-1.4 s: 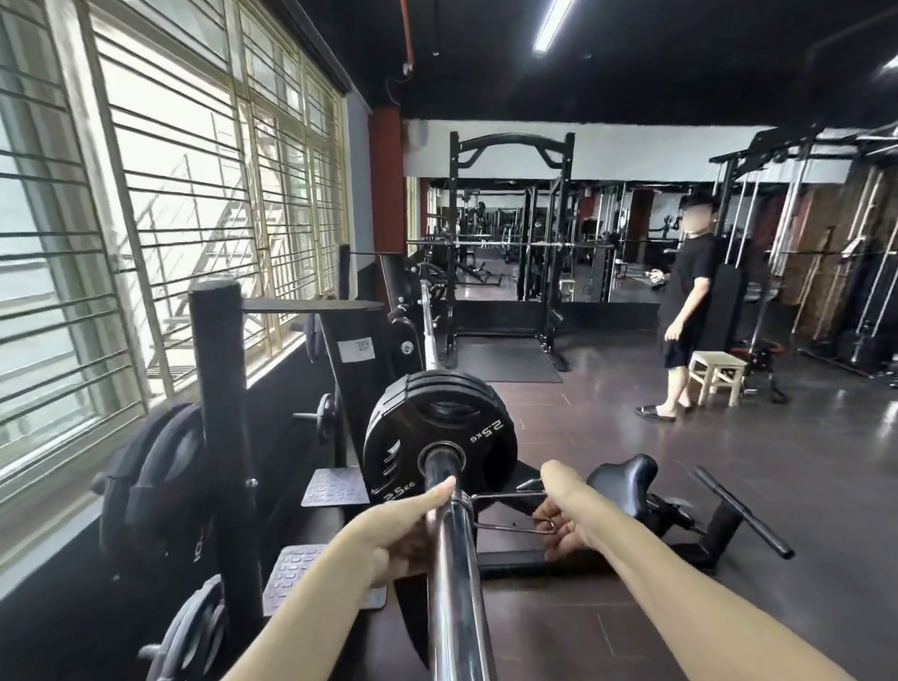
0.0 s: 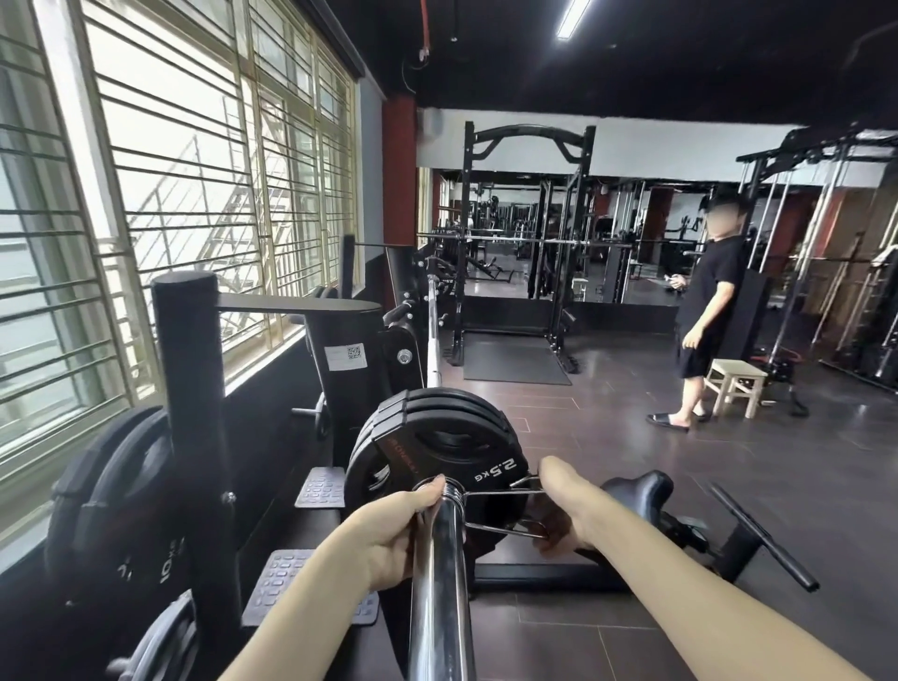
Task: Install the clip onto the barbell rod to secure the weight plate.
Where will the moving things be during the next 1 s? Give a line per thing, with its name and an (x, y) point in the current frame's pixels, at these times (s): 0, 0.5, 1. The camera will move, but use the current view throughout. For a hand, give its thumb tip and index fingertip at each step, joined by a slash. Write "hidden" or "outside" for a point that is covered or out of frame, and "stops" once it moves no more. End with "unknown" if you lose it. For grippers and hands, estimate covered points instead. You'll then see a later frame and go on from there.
left hand: (455, 488)/(461, 513) (453, 486)/(459, 517) (440, 545)/(453, 603)
right hand: (543, 481)/(529, 501) (541, 477)/(527, 501) (555, 540)/(540, 571)

